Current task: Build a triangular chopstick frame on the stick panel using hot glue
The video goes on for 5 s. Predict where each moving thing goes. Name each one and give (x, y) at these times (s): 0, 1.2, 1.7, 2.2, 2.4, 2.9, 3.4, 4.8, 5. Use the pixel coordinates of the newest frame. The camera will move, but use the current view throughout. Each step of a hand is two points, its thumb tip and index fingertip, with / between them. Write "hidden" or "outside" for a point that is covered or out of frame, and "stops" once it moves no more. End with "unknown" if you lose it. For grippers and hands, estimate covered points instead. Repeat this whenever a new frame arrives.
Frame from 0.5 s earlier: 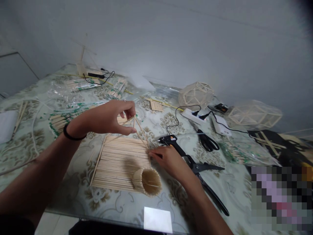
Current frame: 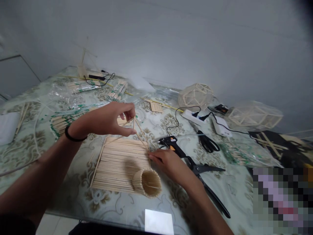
left hand: (134, 132)/(130, 122) (134, 131)/(129, 121) (134, 133)/(138, 115) (134, 130)/(138, 116) (134, 129)/(138, 117) (133, 132)/(139, 117) (118, 141)/(120, 119) (103, 144)/(102, 147) (103, 144)/(101, 147)
right hand: (150, 156)/(146, 160) (153, 155)/(148, 160) (152, 155)/(150, 161) (152, 154)/(152, 163) (152, 155)/(152, 163) (155, 149)/(153, 155) (152, 151)/(149, 151) stops

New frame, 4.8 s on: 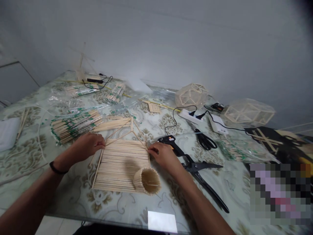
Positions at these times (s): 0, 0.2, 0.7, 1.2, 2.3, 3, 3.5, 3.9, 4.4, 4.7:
left hand: (103, 146)/(102, 149) (104, 146)/(102, 149) (104, 146)/(102, 148) (104, 147)/(101, 150) (100, 133)/(103, 132) (97, 131)/(102, 129) (98, 131)/(103, 130) (99, 132)/(104, 131) (103, 133)/(104, 133) (102, 133)/(102, 133)
right hand: (149, 150)/(148, 152) (149, 151)/(148, 153) (149, 150)/(147, 152) (149, 151)/(148, 153) (148, 152)/(149, 154) (147, 152)/(147, 154) (149, 149)/(145, 146) (148, 150)/(145, 151) stops

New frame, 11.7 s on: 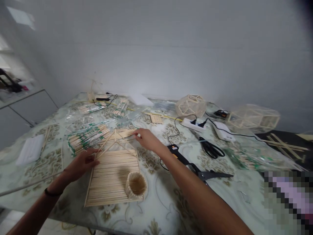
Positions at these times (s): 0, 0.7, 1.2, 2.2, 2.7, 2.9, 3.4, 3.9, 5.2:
chopstick panel with cup and triangular frame: (114, 176) (121, 178) stops
short chopstick piece: (131, 136) (121, 126) (128, 119) (109, 110) (108, 114) hidden hidden hidden hidden
pair of cut chopsticks: hidden hidden hidden (121, 130) (132, 119) (128, 129) (128, 136) (125, 137) (121, 137)
left hand: (101, 160)/(102, 153) (104, 126)/(107, 125) (119, 120)/(122, 116) (108, 110)/(111, 112) (114, 115)/(116, 116) (122, 128)/(122, 124) (113, 135)/(114, 137) (114, 141)/(115, 142) (112, 139)/(114, 139)
right hand: (134, 138)/(130, 137) (124, 129)/(125, 126) (134, 123)/(133, 123) (122, 131)/(123, 128) (135, 123)/(137, 125) (134, 131)/(135, 135) (139, 137)/(142, 141) (132, 139)/(136, 141) (127, 140)/(128, 139)

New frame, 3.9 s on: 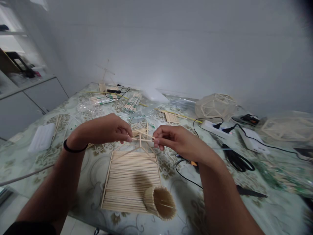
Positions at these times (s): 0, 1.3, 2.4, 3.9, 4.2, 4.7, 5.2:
right hand: (153, 140)/(156, 143) (147, 141)/(147, 140) (151, 143)/(155, 140) (155, 140)/(152, 139) (155, 140)/(152, 138) (155, 141)/(153, 140) (156, 146)/(153, 139)

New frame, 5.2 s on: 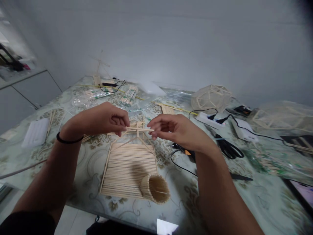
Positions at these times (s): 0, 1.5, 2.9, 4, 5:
short chopstick piece: hidden hidden (135, 125) (136, 125) (141, 123)
pair of cut chopsticks: (137, 130) (140, 129) (165, 145) (168, 161) (168, 163)
left hand: (126, 131)/(125, 130) (129, 131)/(121, 137) (142, 135)/(139, 117) (143, 132)/(134, 121) (148, 133)/(140, 117)
right hand: (150, 136)/(148, 130) (147, 131)/(150, 130) (176, 157)/(177, 152) (177, 175)/(177, 172) (176, 176)/(174, 174)

